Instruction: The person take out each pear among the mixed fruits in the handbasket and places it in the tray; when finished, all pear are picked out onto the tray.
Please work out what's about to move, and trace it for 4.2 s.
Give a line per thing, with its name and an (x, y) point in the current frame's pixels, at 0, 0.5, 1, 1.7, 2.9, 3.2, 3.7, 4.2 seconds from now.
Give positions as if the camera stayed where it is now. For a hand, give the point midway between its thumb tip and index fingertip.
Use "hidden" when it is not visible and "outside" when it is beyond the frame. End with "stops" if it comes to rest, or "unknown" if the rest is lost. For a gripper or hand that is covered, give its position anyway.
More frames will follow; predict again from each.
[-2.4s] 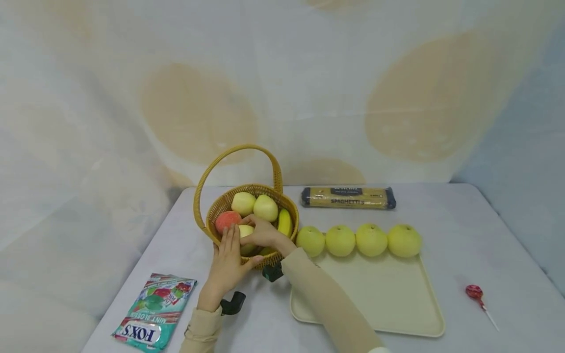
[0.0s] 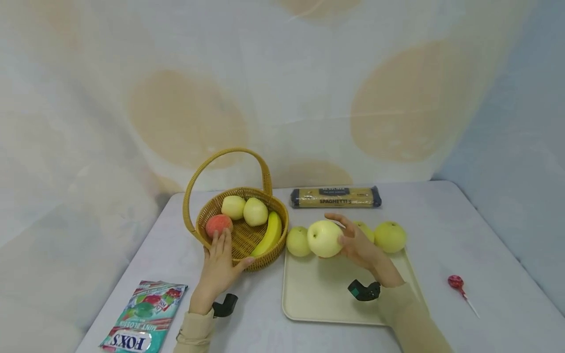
round yellow pear: (324, 238) (325, 261) (317, 267) (312, 265) (300, 269) stops
right hand: (329, 226) (327, 252) (317, 258) (310, 257) (302, 219) (287, 205) (275, 198) (270, 192)

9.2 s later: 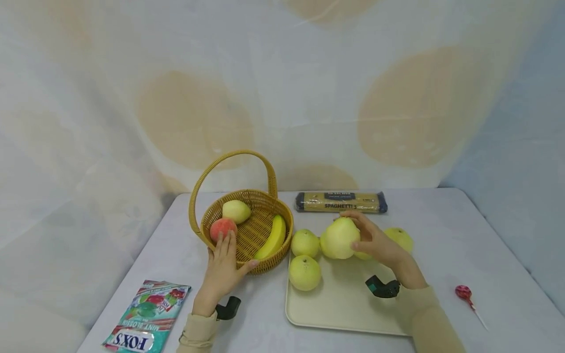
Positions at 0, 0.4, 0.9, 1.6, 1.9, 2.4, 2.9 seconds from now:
pale yellow pear: (341, 238) (343, 252) (340, 264) (334, 271) stops
right hand: (344, 229) (345, 244) (343, 264) (341, 259) (341, 244) (323, 220) (299, 204)

